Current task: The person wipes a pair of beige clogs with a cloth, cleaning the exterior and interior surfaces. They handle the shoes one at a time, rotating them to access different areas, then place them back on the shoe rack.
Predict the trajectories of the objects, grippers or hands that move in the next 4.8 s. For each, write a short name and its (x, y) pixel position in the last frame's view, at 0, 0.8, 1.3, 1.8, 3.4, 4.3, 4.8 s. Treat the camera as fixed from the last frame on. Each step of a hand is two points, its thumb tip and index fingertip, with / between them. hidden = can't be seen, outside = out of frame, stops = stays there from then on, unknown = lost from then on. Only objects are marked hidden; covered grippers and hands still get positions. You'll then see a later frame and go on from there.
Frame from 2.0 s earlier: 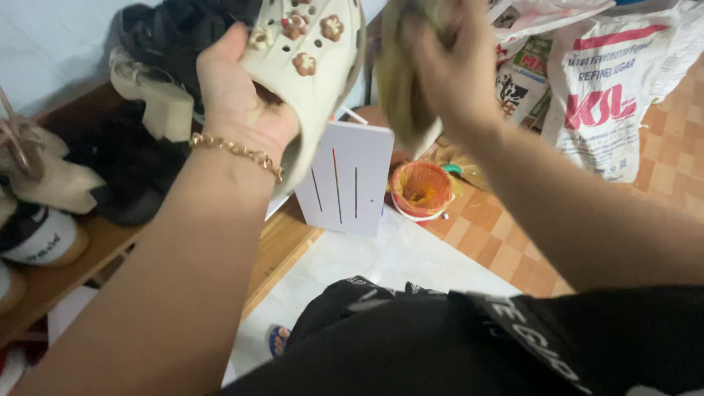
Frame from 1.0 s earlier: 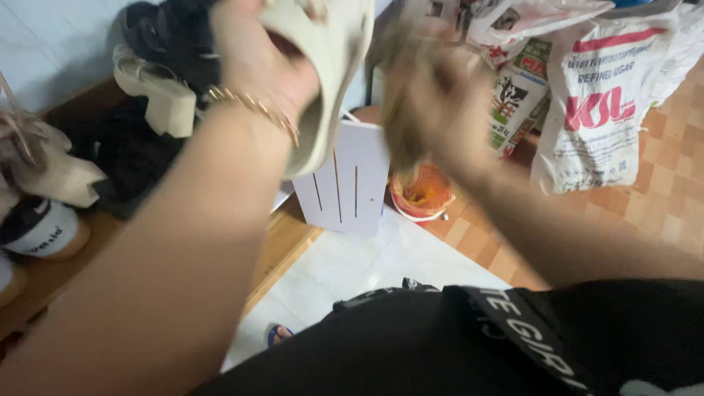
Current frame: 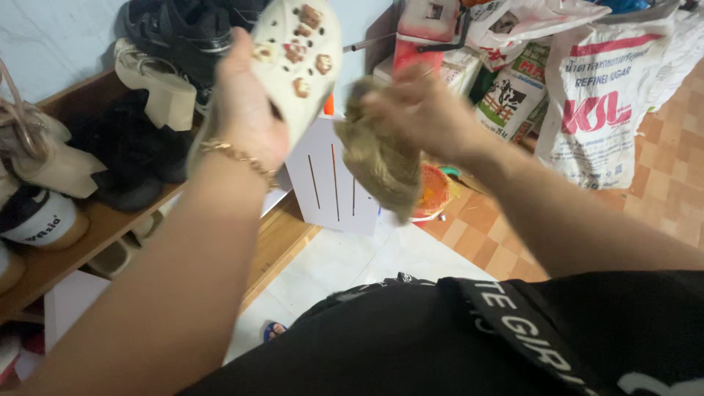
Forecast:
beige clog with charms: (288, 77) (297, 97) (338, 99) (337, 100) (321, 65) (310, 87) (351, 127)
olive-brown cloth: (382, 154) (407, 110) (446, 118) (456, 112) hidden (411, 123) (380, 49)
left hand: (243, 29)/(297, 24) (357, 32)/(380, 50) (374, 42)/(403, 58) (392, 34)/(422, 48) (247, 16)/outside (256, 50)/(292, 24) (320, 55)/(344, 51)
right hand: (379, 97)/(383, 87) (412, 20)/(407, 27) (431, 25)/(433, 28) (446, 6)/(441, 17) unknown

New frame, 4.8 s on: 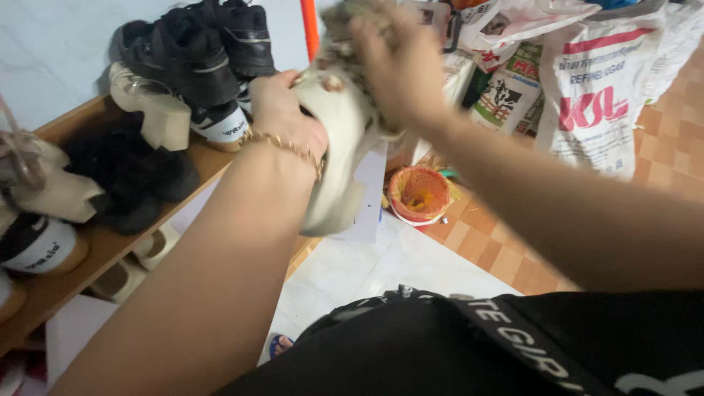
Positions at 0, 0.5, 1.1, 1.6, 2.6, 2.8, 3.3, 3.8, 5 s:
beige clog with charms: (336, 132) (293, 65) (335, 78) (311, 98) (243, 115) (238, 111) (249, 103) (248, 88) (310, 186)
olive-brown cloth: (357, 55) (334, 144) (395, 146) (404, 166) (369, 143) (384, 112) (399, 120) (383, 107) (404, 111)
left hand: (300, 64)/(324, 59) (314, 49)/(338, 57) (254, 10)/(277, 33) (305, 50)/(341, 85) (258, 66)/(306, 89) (263, 60)/(311, 85) (283, 50)/(322, 81) (297, 53)/(331, 83) (360, 150)/(289, 98)
right hand: (362, 31)/(362, 20) (336, 151)/(337, 108) (369, 70)/(372, 81) (377, 51)/(379, 81) (325, 67)/(321, 71) (309, 44)/(307, 37) (327, 70)/(342, 79) (331, 56)/(347, 47) (347, 8)/(340, 28)

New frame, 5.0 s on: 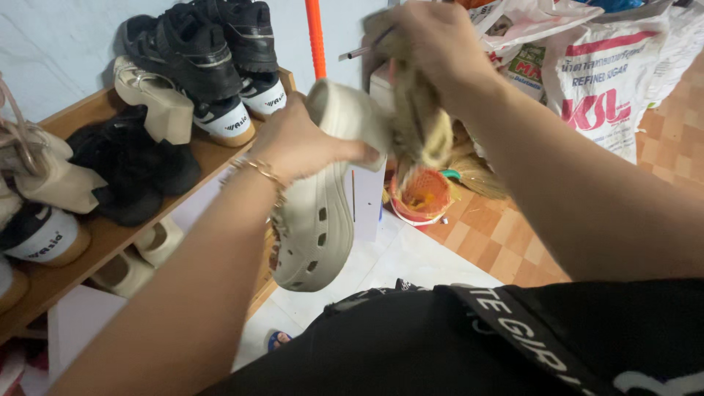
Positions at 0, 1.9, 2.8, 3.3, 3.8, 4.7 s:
beige clog with charms: (321, 187) hidden (335, 106) (317, 106) (322, 117) (343, 142)
olive-brown cloth: (418, 116) (431, 153) (376, 109) (367, 142) (375, 126) (411, 161)
right hand: (367, 13)/(358, 32) (393, 73)/(396, 59) (341, 57)/(344, 51) (355, 87)/(348, 76) (365, 64)/(362, 72) (400, 67)/(382, 81)

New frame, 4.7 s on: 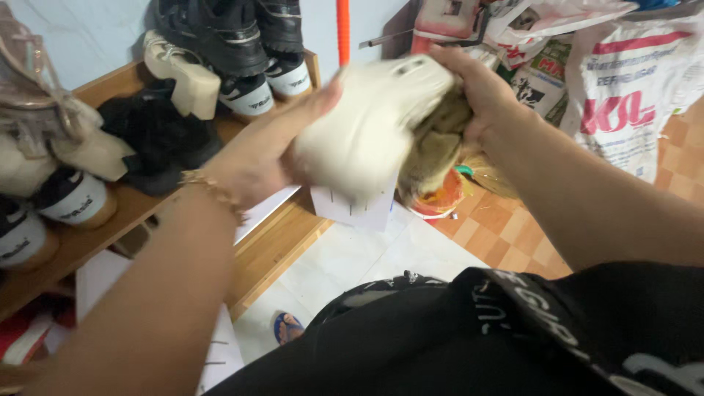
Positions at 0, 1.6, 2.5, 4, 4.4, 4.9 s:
beige clog with charms: (368, 123) (313, 132) (365, 92) (316, 92) (357, 111) (390, 137)
olive-brown cloth: (435, 148) (399, 92) (432, 93) (398, 81) (461, 144) (491, 179)
left hand: (342, 91)/(364, 97) (321, 96)/(324, 100) (349, 113)/(327, 120) (320, 52)/(340, 42) (363, 78)/(379, 72) (390, 92)/(410, 96)
right hand: (432, 50)/(411, 65) (396, 15)/(382, 31) (421, 20)/(423, 15) outside/(374, 10) (421, 3)/(399, 18) (433, 32)/(418, 30)

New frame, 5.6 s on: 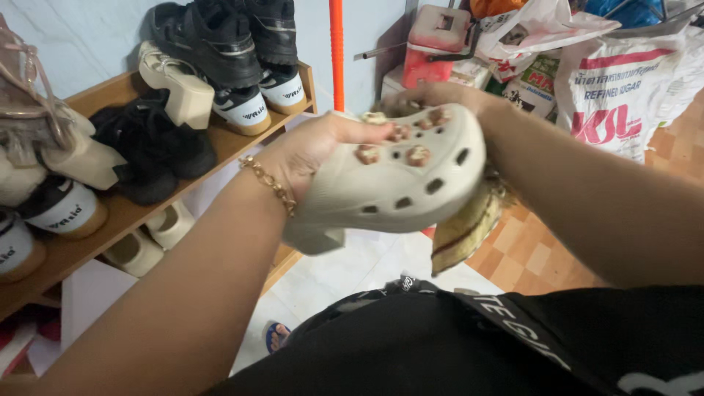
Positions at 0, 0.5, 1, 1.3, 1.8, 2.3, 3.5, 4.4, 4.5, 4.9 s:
beige clog with charms: (385, 171) (347, 146) (324, 87) (323, 92) (279, 82) (259, 120) (240, 142) (332, 109) (324, 82) (315, 96)
olive-brown cloth: (468, 220) (428, 124) (350, 195) (427, 156) (453, 188) (387, 130) (286, 103) (400, 130) (344, 71) (370, 101)
left hand: (386, 134)/(403, 138) (333, 98)/(359, 95) (293, 28)/(319, 22) (266, 33)/(299, 19) (320, 61)/(318, 59) (344, 105)/(333, 85) (348, 139)/(350, 117) (286, 73)/(328, 65) (276, 46)/(323, 28) (254, 55)/(279, 21)
right hand: (393, 93)/(376, 107) (470, 38)/(446, 55) (352, 154)/(354, 156) (415, 85)/(403, 103) (438, 130)/(435, 138) (357, 43)/(365, 45) (298, 117)/(296, 109) (357, 41)/(374, 34) (341, 100)/(344, 81) (347, 20)/(351, 25)

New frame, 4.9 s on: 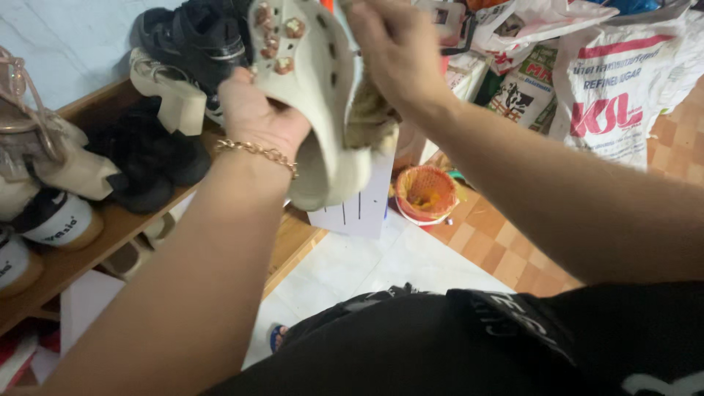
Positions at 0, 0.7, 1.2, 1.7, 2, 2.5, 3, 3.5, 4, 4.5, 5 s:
beige clog with charms: (313, 99) (362, 114) (332, 101) (276, 176) (268, 236) (247, 214) hidden hidden hidden hidden hidden
olive-brown cloth: (368, 105) (387, 156) (408, 127) (381, 214) (345, 278) (293, 260) (240, 203) (230, 230) (140, 179) (182, 166) (348, 61)
beige clog: (13, 196) (13, 196) (13, 196) (13, 196) (13, 196) (13, 196) (13, 196) outside outside outside (268, 72)
left hand: (251, 59)/(276, 25) outside/(342, 18) (330, 47)/(334, 81) (264, 144)/(292, 159) (262, 214)/(282, 221) (237, 227)/(250, 231) (114, 233)/(131, 232) outside outside outside (221, 72)/(277, 75)
right hand: (345, 24)/(348, 28) (385, 67)/(380, 78) (371, 49)/(368, 63) (339, 149)/(350, 171) (292, 231)/(306, 266) (268, 230)/(275, 238) (228, 214)/(238, 215) (161, 213)/(179, 222) (56, 88)/(53, 126) (156, 92)/(143, 117) (320, 5)/(327, 10)

